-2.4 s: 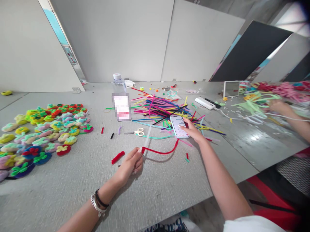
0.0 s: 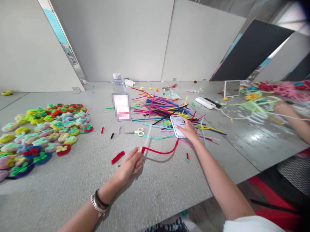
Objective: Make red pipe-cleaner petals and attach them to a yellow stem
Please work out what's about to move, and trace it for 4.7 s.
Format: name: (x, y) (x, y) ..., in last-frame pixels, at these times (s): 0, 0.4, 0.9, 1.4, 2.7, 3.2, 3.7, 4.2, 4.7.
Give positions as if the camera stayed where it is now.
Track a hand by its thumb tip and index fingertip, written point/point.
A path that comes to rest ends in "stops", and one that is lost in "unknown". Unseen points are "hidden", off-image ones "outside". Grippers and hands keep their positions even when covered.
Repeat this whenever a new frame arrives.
right hand: (176, 125)/(181, 118) (180, 123)/(183, 117) (178, 131)/(182, 118) (179, 125)/(182, 117) (178, 124)/(182, 118) (178, 125)/(182, 118) (180, 123)/(183, 117) (177, 125)/(182, 118) (177, 125)/(182, 118)

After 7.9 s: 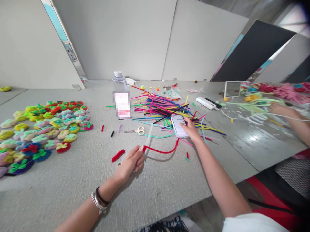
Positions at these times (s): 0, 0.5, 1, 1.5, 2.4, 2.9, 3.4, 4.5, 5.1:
right hand: (180, 123)/(183, 117) (178, 125)/(183, 117) (182, 123)/(184, 116) (185, 130)/(185, 117) (185, 130)/(185, 118) (185, 131)/(184, 118) (179, 126)/(182, 116) (183, 126)/(183, 117) (180, 125)/(183, 117)

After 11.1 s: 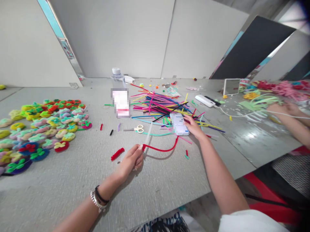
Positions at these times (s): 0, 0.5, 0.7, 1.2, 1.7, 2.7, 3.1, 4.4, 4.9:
long red pipe cleaner: (163, 151) (164, 150) (164, 150) (164, 150) (164, 151) (155, 149) (152, 149) (140, 141) (143, 144)
translucent plastic strip: (148, 135) (148, 135) (148, 135) (148, 135) (148, 135) (144, 121) (144, 125) (146, 122) (149, 126)
left hand: (143, 147)/(140, 156) (143, 147)/(140, 156) (143, 147)/(140, 156) (144, 147)/(140, 155) (143, 147)/(140, 156) (130, 136)/(133, 139) (131, 138)/(133, 148) (138, 142)/(142, 150) (135, 141)/(136, 155)
right hand: (183, 121)/(183, 115) (181, 121)/(183, 114) (181, 121)/(183, 114) (181, 118)/(182, 114) (182, 119)/(182, 115) (139, 134)/(136, 132) (136, 137)/(133, 136) (138, 135)/(140, 139) (138, 142)/(136, 141)

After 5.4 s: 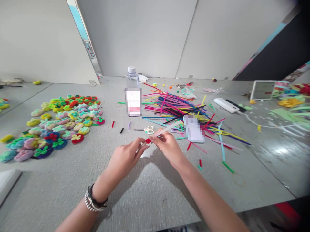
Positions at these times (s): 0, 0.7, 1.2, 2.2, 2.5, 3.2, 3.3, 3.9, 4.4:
translucent plastic strip: (164, 131) (161, 128) (163, 131) (163, 134) (161, 131) (164, 135) (164, 134) (159, 128) (157, 126)
left hand: (146, 148)/(144, 144) (141, 144)/(145, 144) (145, 147)/(147, 143) (145, 141)/(144, 154) (145, 142)/(145, 155) (145, 143)/(143, 155) (145, 142)/(143, 155) (146, 142)/(150, 155) (147, 144)/(147, 149)
right hand: (148, 136)/(153, 140) (148, 137)/(147, 136) (148, 138)/(151, 141) (150, 140)/(146, 142) (148, 140)/(148, 139) (144, 146)/(143, 146) (144, 145)/(143, 145) (148, 141)/(151, 144) (150, 137)/(148, 138)

